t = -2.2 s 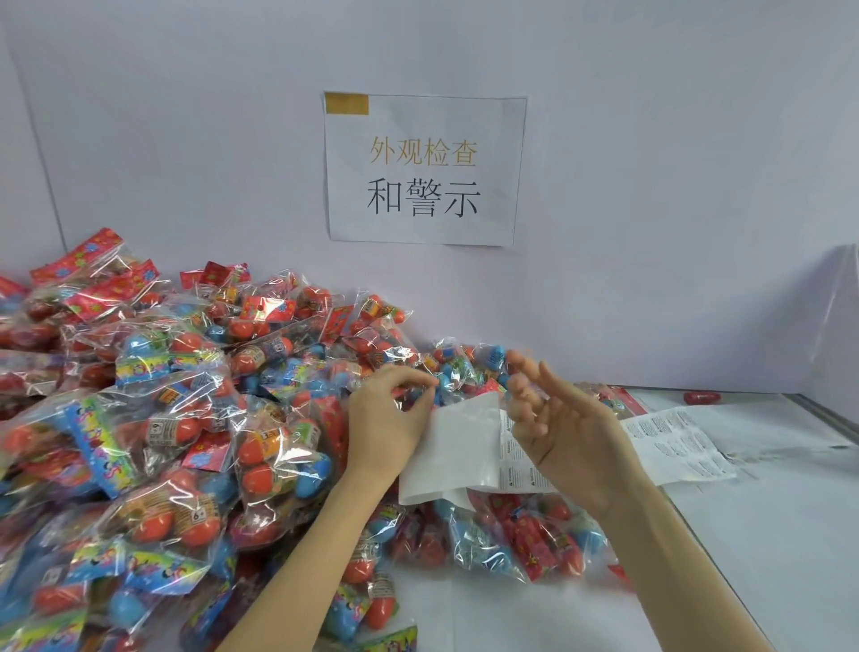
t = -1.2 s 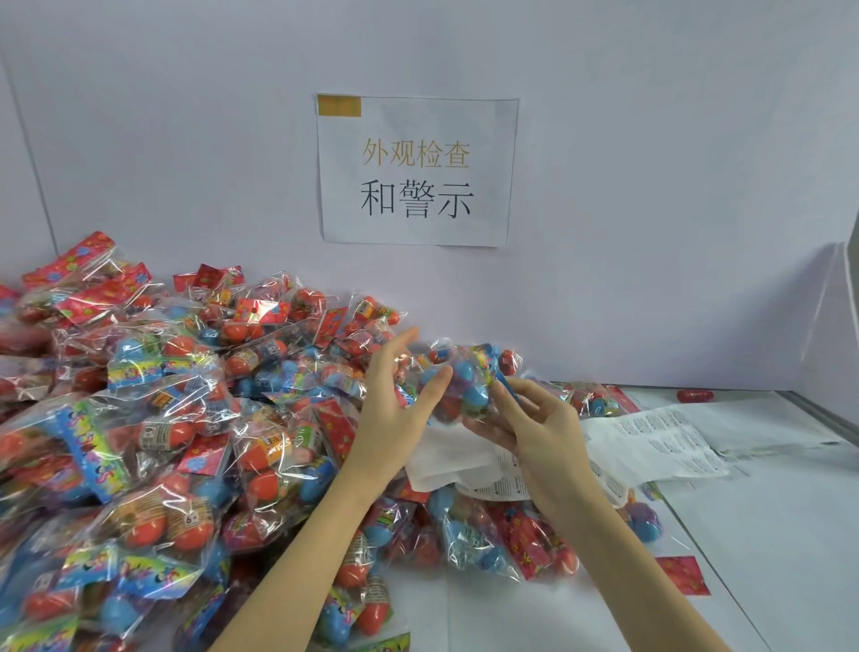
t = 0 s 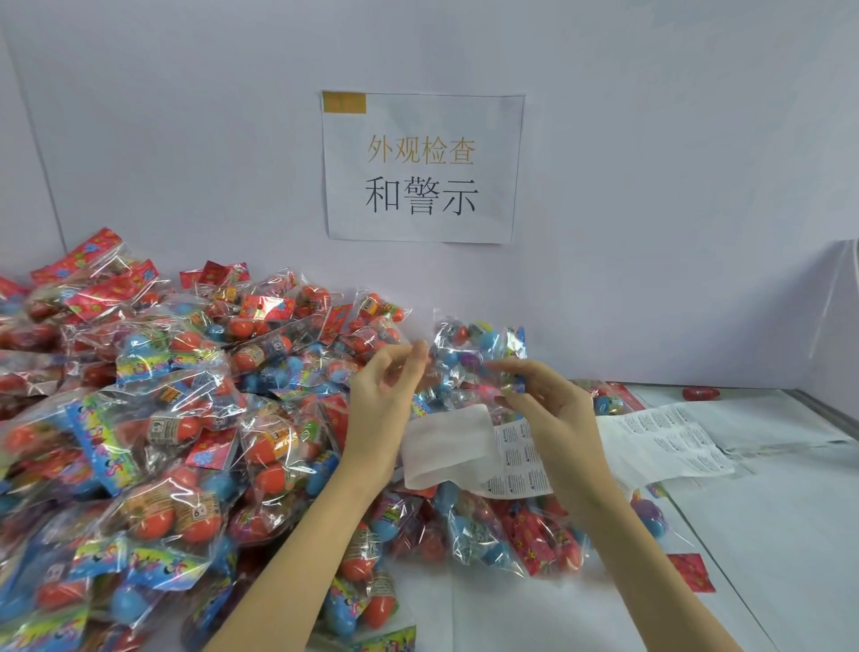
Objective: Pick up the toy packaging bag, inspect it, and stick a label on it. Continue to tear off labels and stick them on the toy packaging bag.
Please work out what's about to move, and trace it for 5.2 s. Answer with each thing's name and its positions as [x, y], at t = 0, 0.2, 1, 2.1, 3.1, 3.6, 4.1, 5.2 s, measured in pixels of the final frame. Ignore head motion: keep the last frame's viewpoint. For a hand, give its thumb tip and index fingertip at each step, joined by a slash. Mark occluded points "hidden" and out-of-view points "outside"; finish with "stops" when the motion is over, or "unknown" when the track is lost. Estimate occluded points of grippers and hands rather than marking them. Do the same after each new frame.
toy egg bag with blue header: [472, 360] [485, 370] [456, 370] [464, 370] [461, 363] [453, 367] [461, 371] [453, 369]
white label sheet: [523, 457] [523, 457] [523, 457] [523, 457] [509, 448] [517, 437] [503, 444] [509, 441]
left hand: [422, 344]/[428, 361] [447, 373]/[433, 340] [410, 350]/[409, 347] [455, 371]/[463, 346] [501, 408]/[481, 401] [459, 392]/[465, 405] [461, 390]/[467, 394] [457, 381]/[459, 402]
right hand: [507, 394]/[487, 371] [530, 359]/[535, 354] [492, 388]/[511, 369] [497, 388]/[484, 379] [504, 387]/[503, 355] [517, 381]/[513, 361] [487, 401]/[485, 381] [496, 389]/[492, 380]

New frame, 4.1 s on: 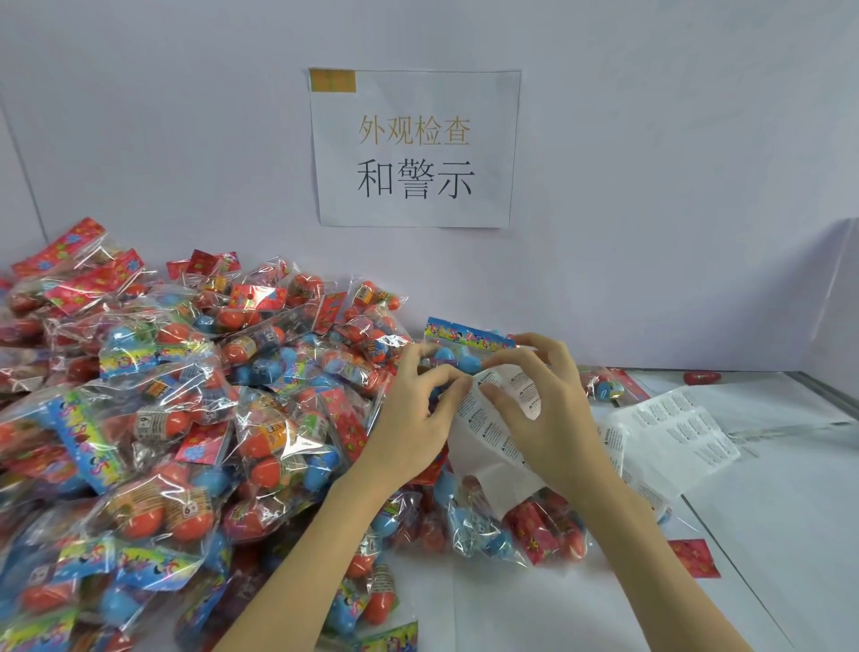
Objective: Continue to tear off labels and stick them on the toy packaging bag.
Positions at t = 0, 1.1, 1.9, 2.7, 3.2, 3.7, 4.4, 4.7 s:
toy egg bag with blue header: [459, 359] [451, 357] [422, 346] [444, 335] [442, 334] [459, 341] [451, 330] [437, 334]
white label sheet: [503, 433] [508, 430] [512, 411] [595, 438] stops
small white label: hidden hidden [503, 351] [470, 370] [474, 368] [483, 377] hidden hidden
left hand: [460, 378]/[466, 382] [456, 369]/[458, 391] [423, 340]/[452, 358] [447, 354]/[443, 313] [466, 362]/[446, 311] [477, 368]/[460, 315] [463, 351]/[455, 325] [439, 342]/[446, 335]
right hand: [486, 389]/[484, 369] [495, 376]/[491, 367] [519, 353]/[517, 348] [488, 368]/[511, 321] [494, 364]/[520, 323] [502, 359]/[484, 389] [474, 374]/[479, 334] [488, 362]/[505, 342]

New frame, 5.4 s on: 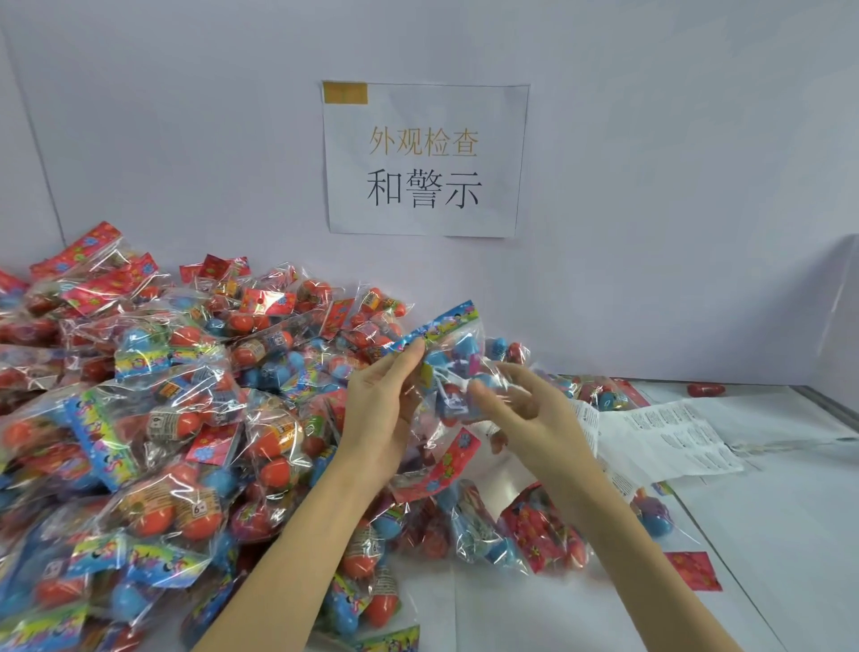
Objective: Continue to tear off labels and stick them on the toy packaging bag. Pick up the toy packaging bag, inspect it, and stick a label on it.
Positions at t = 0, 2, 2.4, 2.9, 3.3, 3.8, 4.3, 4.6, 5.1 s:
toy egg bag with red header: hidden [388, 352] [416, 341] [530, 389] [499, 403] [497, 404] [485, 370] [485, 379] [496, 403]
left hand: [425, 345]/[443, 353] [406, 408]/[401, 371] [400, 366]/[388, 331] [480, 398]/[505, 364] [459, 363]/[463, 365] [455, 369]/[466, 368] [447, 352]/[466, 354] [460, 366]/[444, 345] [457, 365]/[473, 368]
right hand: [474, 383]/[474, 376] [674, 328]/[619, 305] [602, 347]/[558, 334] [534, 362]/[504, 370] [526, 362]/[495, 373] [532, 364]/[502, 380] [529, 389]/[514, 359] [546, 414]/[522, 399] [521, 373]/[511, 370]

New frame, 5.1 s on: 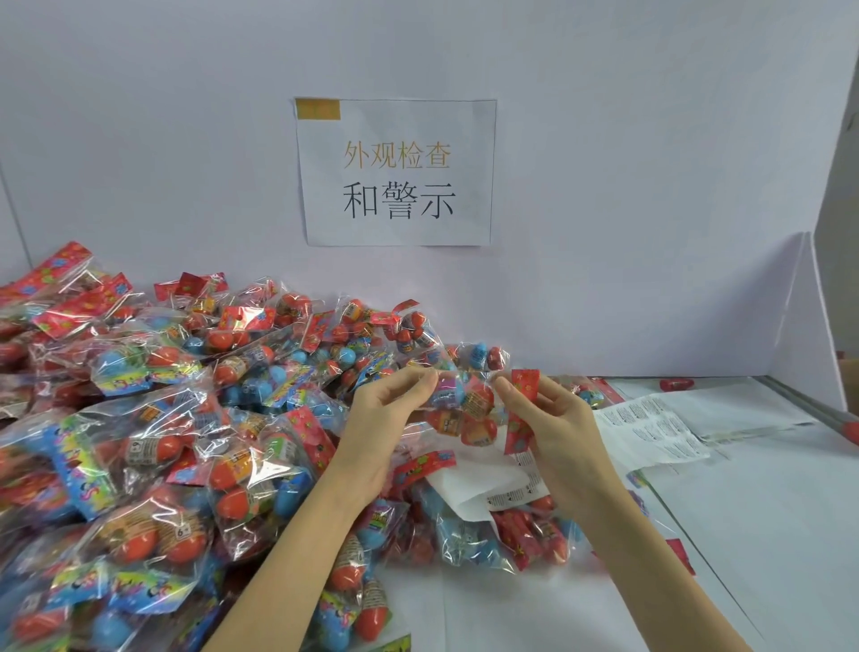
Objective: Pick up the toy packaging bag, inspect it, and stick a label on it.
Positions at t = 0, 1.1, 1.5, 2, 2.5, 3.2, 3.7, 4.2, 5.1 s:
white label sheet: [521, 473] [521, 473] [521, 473] [521, 473] [521, 473] [521, 473] [521, 473] [514, 507] [496, 441]
toy egg bag with red header: [476, 407] [478, 362] [480, 365] [444, 362] [446, 354] [451, 352] [415, 359] [397, 353] [434, 360]
left hand: [437, 373]/[453, 375] [423, 374]/[437, 376] [434, 373]/[427, 370] [457, 386]/[445, 356] [431, 372]/[430, 349] [432, 380]/[411, 350] [419, 362]/[412, 355] [381, 381]/[413, 383] [450, 395]/[446, 410]
right hand: [499, 378]/[489, 375] [472, 407]/[470, 412] [474, 403]/[476, 399] [458, 427]/[440, 406] [488, 389]/[476, 407] [485, 396]/[482, 405] [477, 405]/[446, 385] [451, 438]/[436, 420] [495, 397]/[494, 371]

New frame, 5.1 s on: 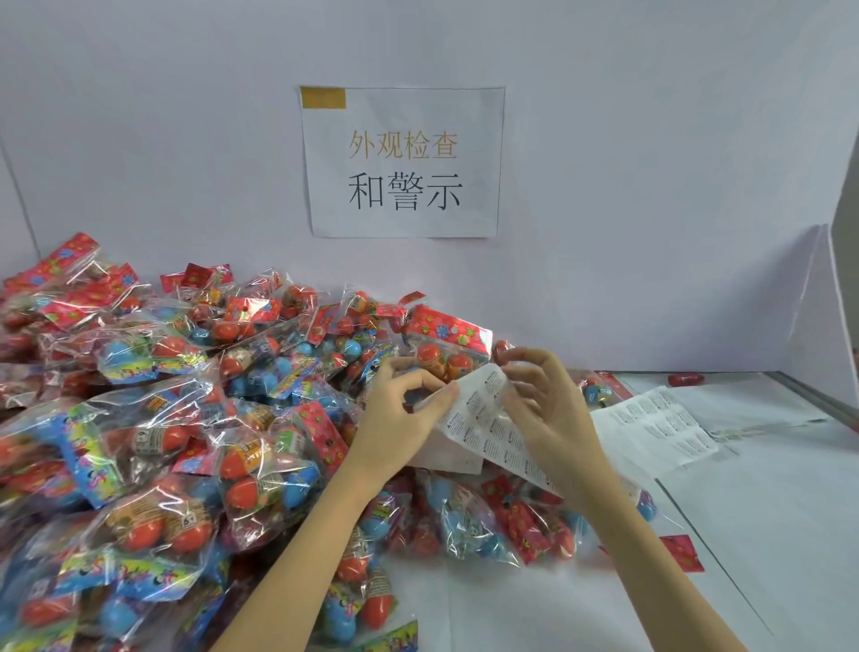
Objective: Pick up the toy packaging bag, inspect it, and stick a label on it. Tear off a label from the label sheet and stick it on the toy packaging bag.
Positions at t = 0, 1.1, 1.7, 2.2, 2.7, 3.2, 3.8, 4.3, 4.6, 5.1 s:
white label sheet: [503, 433] [491, 433] [488, 429] [499, 407] [506, 457] stops
toy egg bag with red header: [440, 352] [460, 367] [452, 362] [415, 341] [410, 336] [448, 350] [448, 350] [467, 354] [469, 354] [443, 360]
left hand: [456, 388]/[452, 403] [455, 386]/[441, 440] [443, 385]/[434, 432] [420, 355]/[441, 379] [430, 370]/[407, 322] [447, 376]/[446, 335] [465, 377]/[450, 337] [470, 383]/[458, 339] [471, 384]/[461, 341] [428, 353]/[471, 362]
right hand: [501, 391]/[500, 364] [479, 404]/[478, 402] [484, 394]/[477, 375] [501, 380]/[498, 374] [497, 376]/[503, 344] [488, 384]/[506, 349] [485, 388]/[506, 352] [495, 376]/[476, 401] [492, 378]/[472, 394] [488, 376]/[490, 350]

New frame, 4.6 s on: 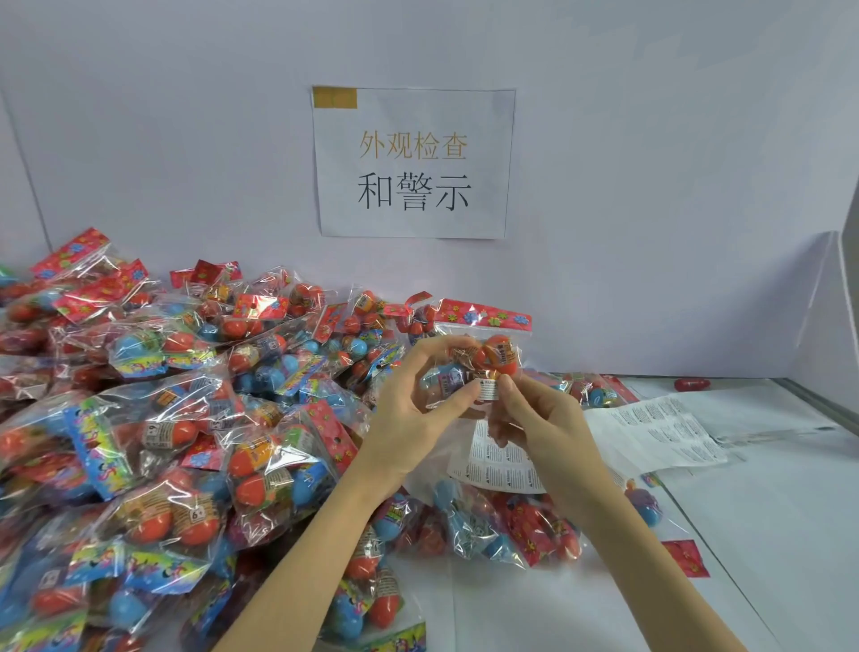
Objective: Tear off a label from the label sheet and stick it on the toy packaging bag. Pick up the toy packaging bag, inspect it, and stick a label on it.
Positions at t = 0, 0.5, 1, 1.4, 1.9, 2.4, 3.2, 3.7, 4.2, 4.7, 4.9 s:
toy egg bag with red header: [476, 355] [451, 360] [496, 380] outside hidden hidden hidden hidden hidden hidden hidden
toy egg bag with blue header: hidden hidden hidden [432, 378] [432, 378] [422, 386] [433, 387] [440, 377] [439, 381] [429, 347] [454, 358]
left hand: [478, 385]/[470, 341] [436, 353]/[479, 363] [466, 365]/[465, 368] [386, 374]/[389, 345] [403, 423]/[416, 378] [397, 415]/[377, 360] [419, 409]/[400, 352] [454, 398]/[430, 370] [456, 413]/[444, 403] [391, 348]/[400, 351] [419, 356]/[425, 356]
right hand: [499, 379]/[479, 395] [496, 377]/[497, 351] [505, 379]/[515, 390] [695, 332]/[677, 302] [578, 355]/[552, 346] [565, 359]/[539, 353] [543, 367]/[519, 367] [514, 374]/[488, 344] [494, 395]/[468, 378] [491, 384]/[480, 366] [496, 382]/[472, 378]

